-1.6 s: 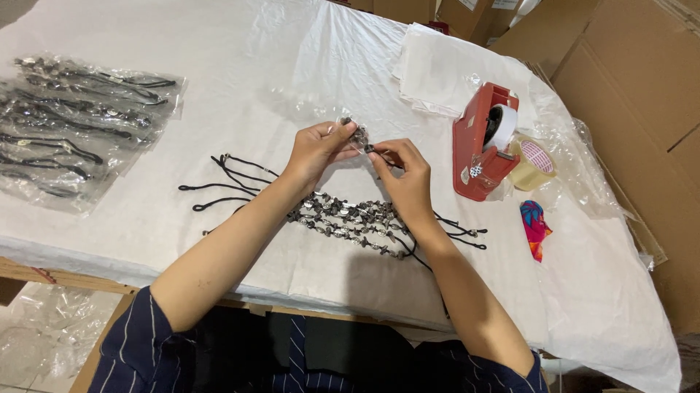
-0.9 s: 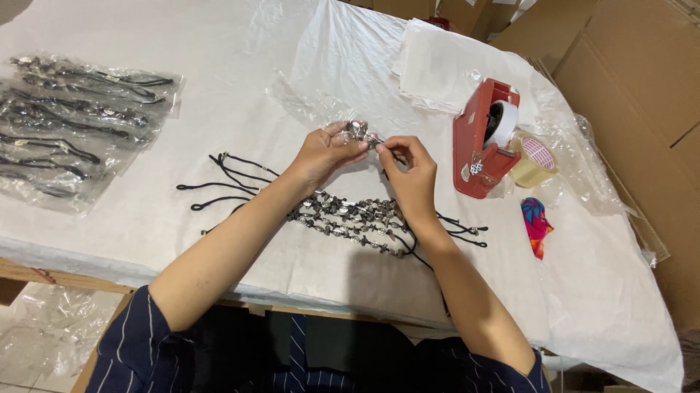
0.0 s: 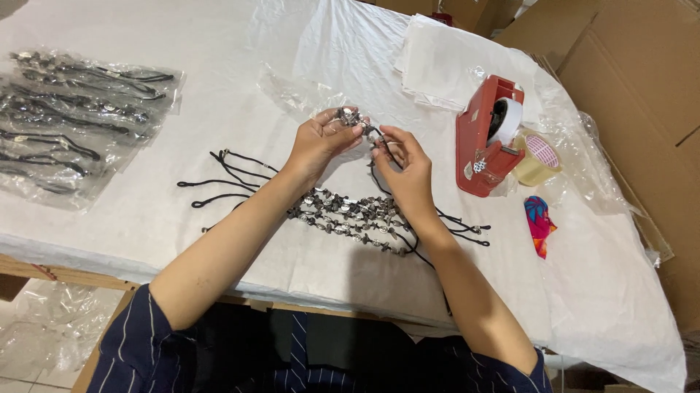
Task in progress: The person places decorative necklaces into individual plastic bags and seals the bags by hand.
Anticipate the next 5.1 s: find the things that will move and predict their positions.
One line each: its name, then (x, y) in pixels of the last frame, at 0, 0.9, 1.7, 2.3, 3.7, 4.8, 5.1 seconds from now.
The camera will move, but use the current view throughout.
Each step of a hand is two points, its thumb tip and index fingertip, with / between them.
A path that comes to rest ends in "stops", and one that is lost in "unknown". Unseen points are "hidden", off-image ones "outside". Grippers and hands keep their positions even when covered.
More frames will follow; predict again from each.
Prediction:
clear plastic bag: (310, 104) (311, 104) (308, 103) (298, 101) (307, 103) (326, 107) (321, 105)
left hand: (360, 128)/(353, 111) (362, 131)/(357, 116) (362, 129)/(357, 119) (353, 128)/(348, 122) (355, 129)/(350, 119) (368, 142)/(355, 132) (371, 138)/(356, 128)
right hand: (375, 152)/(382, 128) (387, 141)/(396, 129) (372, 149)/(387, 127) (375, 149)/(385, 127) (379, 149)/(383, 133) (384, 145)/(387, 142) (389, 141)/(392, 135)

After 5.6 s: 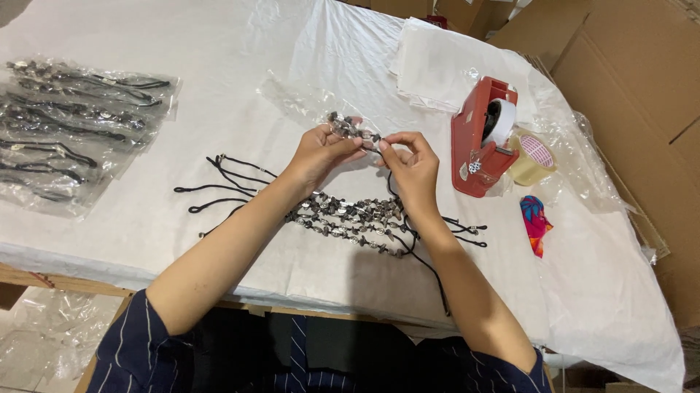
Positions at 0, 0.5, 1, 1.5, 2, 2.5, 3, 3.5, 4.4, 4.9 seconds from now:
silver beaded necklace with black cord: (357, 132) (344, 128) (350, 126) (355, 139) (363, 138) (368, 143) (363, 141) (356, 138) stops
clear plastic bag: (313, 109) (302, 106) (300, 106) (315, 114) (320, 114) (294, 87) (288, 89) (291, 90) (292, 98) (302, 106)
left hand: (362, 138)/(355, 127) (355, 132)/(347, 117) (356, 129)/(346, 113) (374, 147)/(362, 134) (378, 154)/(365, 139) (338, 125)/(332, 107) (351, 129)/(337, 114) (361, 137)/(354, 121) (356, 131)/(342, 117) (363, 142)/(349, 125)
right hand: (380, 144)/(387, 139) (366, 155)/(369, 150) (373, 151)/(377, 140) (377, 150)/(384, 146) (376, 150)/(391, 128) (384, 151)/(390, 144) (383, 143)/(381, 137) (375, 152)/(379, 140) (381, 147)/(382, 142) (380, 150)/(385, 148)

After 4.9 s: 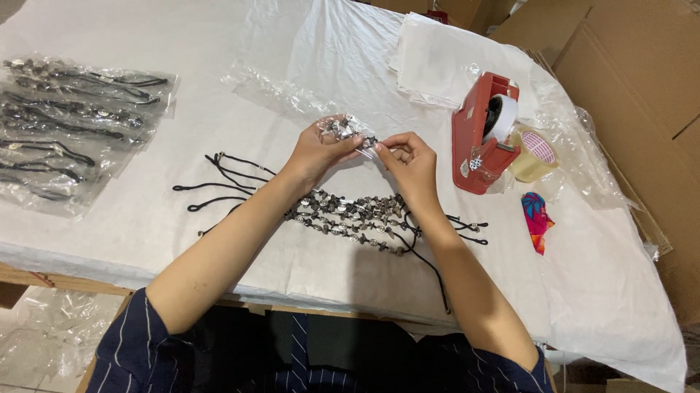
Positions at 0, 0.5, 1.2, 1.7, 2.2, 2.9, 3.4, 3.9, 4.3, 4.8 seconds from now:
silver beaded necklace with black cord: (351, 132) (353, 132) (366, 140) (368, 128) (363, 116) (447, 11) (418, 20) (404, 7) (404, 16) (461, 42)
clear plastic bag: (300, 103) (303, 102) (303, 118) (298, 122) (327, 130) (425, 63) (405, 81) (394, 77) (384, 72) (423, 83)
left hand: (362, 138)/(348, 121) (361, 140)/(346, 124) (364, 147)/(371, 131) (361, 140)/(365, 124) (369, 118)/(366, 101) outside outside outside outside (475, 20)/(476, 13)
right hand: (378, 147)/(384, 144) (372, 151)/(379, 135) (381, 141)/(381, 132) (388, 120)/(390, 113) (398, 83)/(395, 69) outside (389, 51)/(399, 27) (384, 47)/(391, 20) (402, 44)/(400, 38) outside

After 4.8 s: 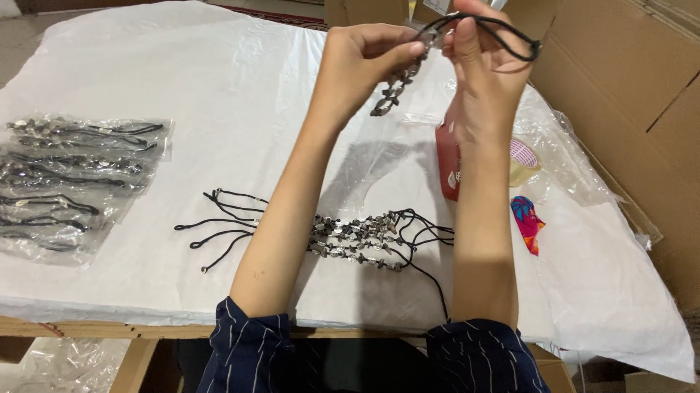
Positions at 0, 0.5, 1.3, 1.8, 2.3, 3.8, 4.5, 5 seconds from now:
silver beaded necklace with black cord: (413, 68) (422, 69) (415, 70) (405, 73) (410, 84) (382, 66) stops
clear plastic bag: (385, 107) (392, 111) (379, 117) (377, 113) (382, 118) (374, 98) stops
left hand: (423, 48)/(424, 41) (438, 50)/(437, 37) (426, 58)/(427, 40) (418, 47)/(418, 38) (426, 60)/(427, 52) outside/(399, 1) outside outside
right hand: (461, 20)/(459, 6) (441, 55)/(467, 3) (452, 12)/(464, 15) outside (465, 1)/(479, 4) (366, 79)/(381, 22) (363, 78)/(373, 46) (365, 71)/(366, 49)

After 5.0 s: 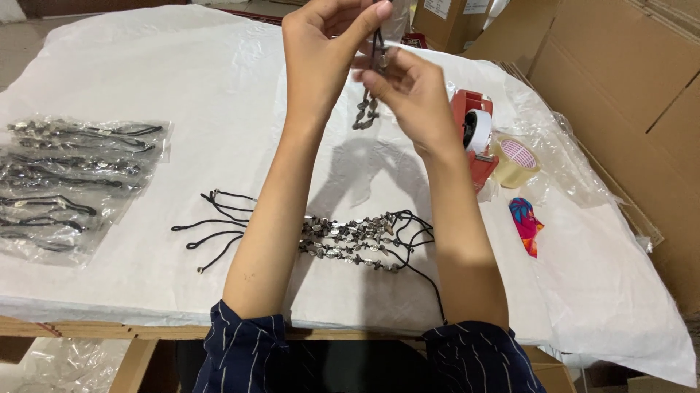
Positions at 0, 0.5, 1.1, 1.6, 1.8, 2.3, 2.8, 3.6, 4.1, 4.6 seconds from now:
silver beaded necklace with black cord: (373, 74) (370, 69) (406, 90) (407, 100) (406, 99) (402, 91) (404, 95) (410, 95) (415, 105) (421, 109)
clear plastic bag: (365, 106) (361, 99) (379, 119) (380, 124) (379, 124) (382, 119) (384, 123) (391, 125) (397, 132) (401, 136)
left hand: (385, 7)/(381, 4) (387, 14)/(381, 9) (432, 64)/(432, 46) (439, 77)/(442, 56) (438, 76)/(438, 54) (429, 57)/(429, 44) (436, 62)/(438, 49) (431, 53)/(438, 39) (430, 58)/(442, 44) (438, 64)/(443, 45)
right hand: (360, 76)/(360, 54) (428, 24)/(437, 2) (484, 11)/(477, 18) (454, 29)/(451, 40) (456, 30)/(454, 32) (470, 18)/(463, 17) (455, 24)/(447, 22) (470, 13)/(480, 2) (469, 14)/(459, 18) (487, 6)/(477, 19)

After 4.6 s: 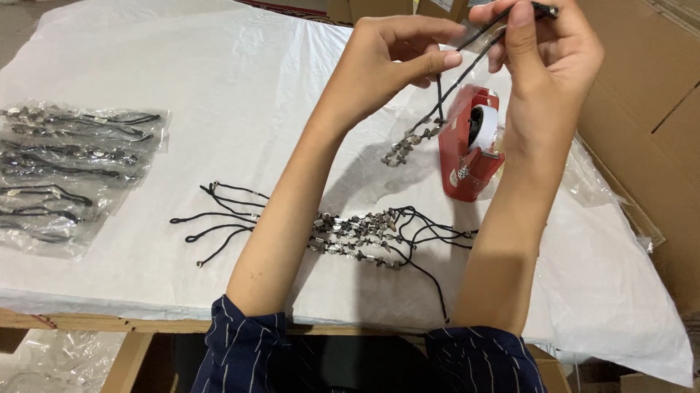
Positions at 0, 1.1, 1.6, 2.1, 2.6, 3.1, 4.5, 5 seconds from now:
silver beaded necklace with black cord: (440, 104) (436, 95) (436, 100) (415, 75) (400, 76) (392, 81) (437, 51) (447, 56)
clear plastic bag: (418, 131) (416, 122) (418, 122) (399, 99) (390, 94) (387, 95) (426, 62) (430, 70)
left hand: (460, 58)/(465, 38) (450, 52)/(459, 35) (454, 65)/(465, 39) (428, 11)/(420, 7) (428, 14)/(420, 10) (420, 0)/(410, 0) (426, 94)/(439, 48) (427, 106)/(430, 54)
right hand: outside/(504, 10) (511, 1)/(500, 8) (496, 15)/(491, 17) (443, 61)/(447, 28) (411, 71)/(416, 62) (388, 84)/(403, 69) (452, 29)/(467, 34) (467, 27)/(479, 19)

